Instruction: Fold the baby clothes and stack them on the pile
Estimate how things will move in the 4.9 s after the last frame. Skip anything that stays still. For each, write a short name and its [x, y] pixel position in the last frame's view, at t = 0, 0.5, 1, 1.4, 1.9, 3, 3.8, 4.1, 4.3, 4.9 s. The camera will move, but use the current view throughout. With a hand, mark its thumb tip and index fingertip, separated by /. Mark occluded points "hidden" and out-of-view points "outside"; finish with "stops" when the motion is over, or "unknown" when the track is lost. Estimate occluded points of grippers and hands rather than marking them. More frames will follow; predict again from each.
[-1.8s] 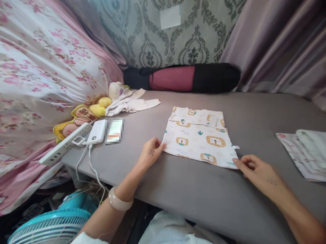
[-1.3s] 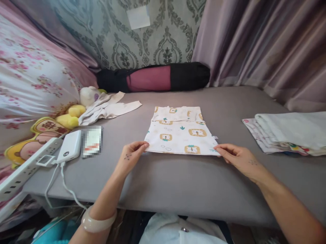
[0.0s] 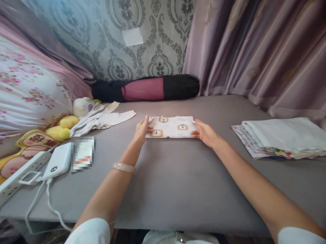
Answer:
left hand: [148, 115]/[151, 121] [150, 112]/[153, 117] [153, 117]/[150, 117] [155, 120]/[151, 118] [170, 121]/[171, 117] [168, 123]/[167, 119] [168, 124]/[165, 119] [165, 122]/[160, 118] [165, 123]/[160, 119] [162, 122]/[155, 119]
right hand: [194, 123]/[192, 119] [193, 117]/[190, 118] [192, 118]/[194, 115] [191, 119]/[193, 116] [174, 122]/[172, 116] [171, 125]/[170, 119] unknown

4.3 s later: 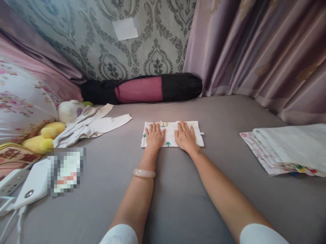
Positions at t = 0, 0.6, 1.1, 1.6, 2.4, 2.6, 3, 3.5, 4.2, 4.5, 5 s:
left hand: [164, 130]/[158, 124] [161, 129]/[153, 124] [158, 129]/[152, 125] [153, 129]/[147, 125] [159, 129]/[153, 125] [159, 129]/[153, 124] [170, 133]/[164, 125] [153, 123]/[154, 121] [135, 125]/[138, 124] stops
right hand: [176, 131]/[178, 123] [179, 130]/[184, 123] [182, 129]/[189, 124] [189, 128]/[195, 123] [183, 129]/[189, 123] [183, 128]/[188, 123] [178, 131]/[181, 123] [170, 129]/[174, 123] [158, 130]/[162, 123] [159, 130]/[163, 123] [150, 130]/[155, 123]

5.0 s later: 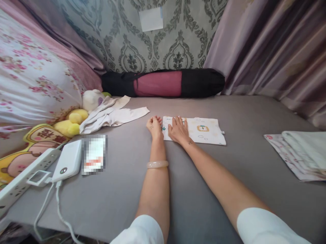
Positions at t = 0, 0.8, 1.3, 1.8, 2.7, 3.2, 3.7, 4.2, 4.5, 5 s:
left hand: [154, 118]/[157, 116] [152, 117]/[155, 116] [170, 119]/[173, 116] [174, 123]/[177, 119] [182, 127]/[179, 120] [180, 125]/[177, 121] [181, 123]/[176, 122] [171, 120]/[172, 119] stops
right hand: [170, 125]/[173, 118] [162, 125]/[163, 119] [178, 125]/[180, 119] [182, 125]/[183, 118] [192, 126]/[195, 119] [197, 125]/[202, 119] [203, 125]/[206, 124] [207, 122]/[204, 119] stops

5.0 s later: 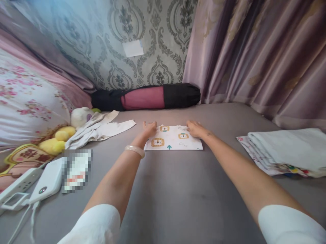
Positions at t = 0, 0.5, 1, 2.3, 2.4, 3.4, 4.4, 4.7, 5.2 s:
left hand: [155, 129]/[156, 128] [152, 120]/[155, 119] [149, 134]/[156, 131] [167, 141]/[170, 133] [170, 139]/[171, 131] [172, 139]/[171, 133] [165, 138]/[160, 133] [162, 138]/[155, 133] [158, 138]/[154, 133]
right hand: [188, 129]/[187, 127] [193, 120]/[190, 120] [199, 133]/[195, 133] [175, 140]/[173, 132] [173, 140]/[171, 131] [174, 139]/[172, 133] [179, 137]/[178, 132] [182, 138]/[183, 131] [188, 136]/[189, 130]

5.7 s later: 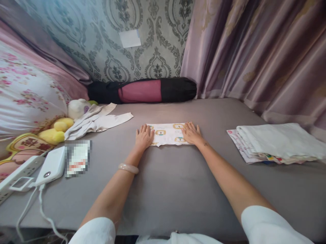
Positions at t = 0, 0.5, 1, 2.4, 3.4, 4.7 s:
left hand: [153, 131]/[150, 127] [150, 136]/[147, 130] [146, 136]/[145, 130] [144, 136]/[144, 131] [132, 133]/[135, 130] [149, 137]/[150, 130]
right hand: [182, 129]/[185, 124] [177, 130]/[178, 125] [170, 130]/[173, 125] [152, 132]/[156, 126] [141, 133]/[144, 126] [158, 129]/[159, 123]

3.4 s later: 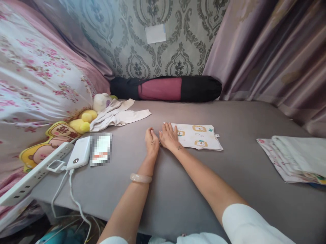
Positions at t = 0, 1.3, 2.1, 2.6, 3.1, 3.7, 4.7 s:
left hand: [151, 131]/[154, 128] [168, 137]/[170, 130] [178, 143]/[174, 134] [177, 144]/[174, 134] [177, 144]/[173, 134] [177, 143]/[173, 134] [166, 131]/[163, 133]
right hand: [160, 131]/[163, 124] [178, 129]/[178, 123] [189, 131]/[190, 125] [191, 132]/[191, 127] [195, 133]/[196, 127] [203, 130]/[202, 126] [211, 135]/[211, 136]

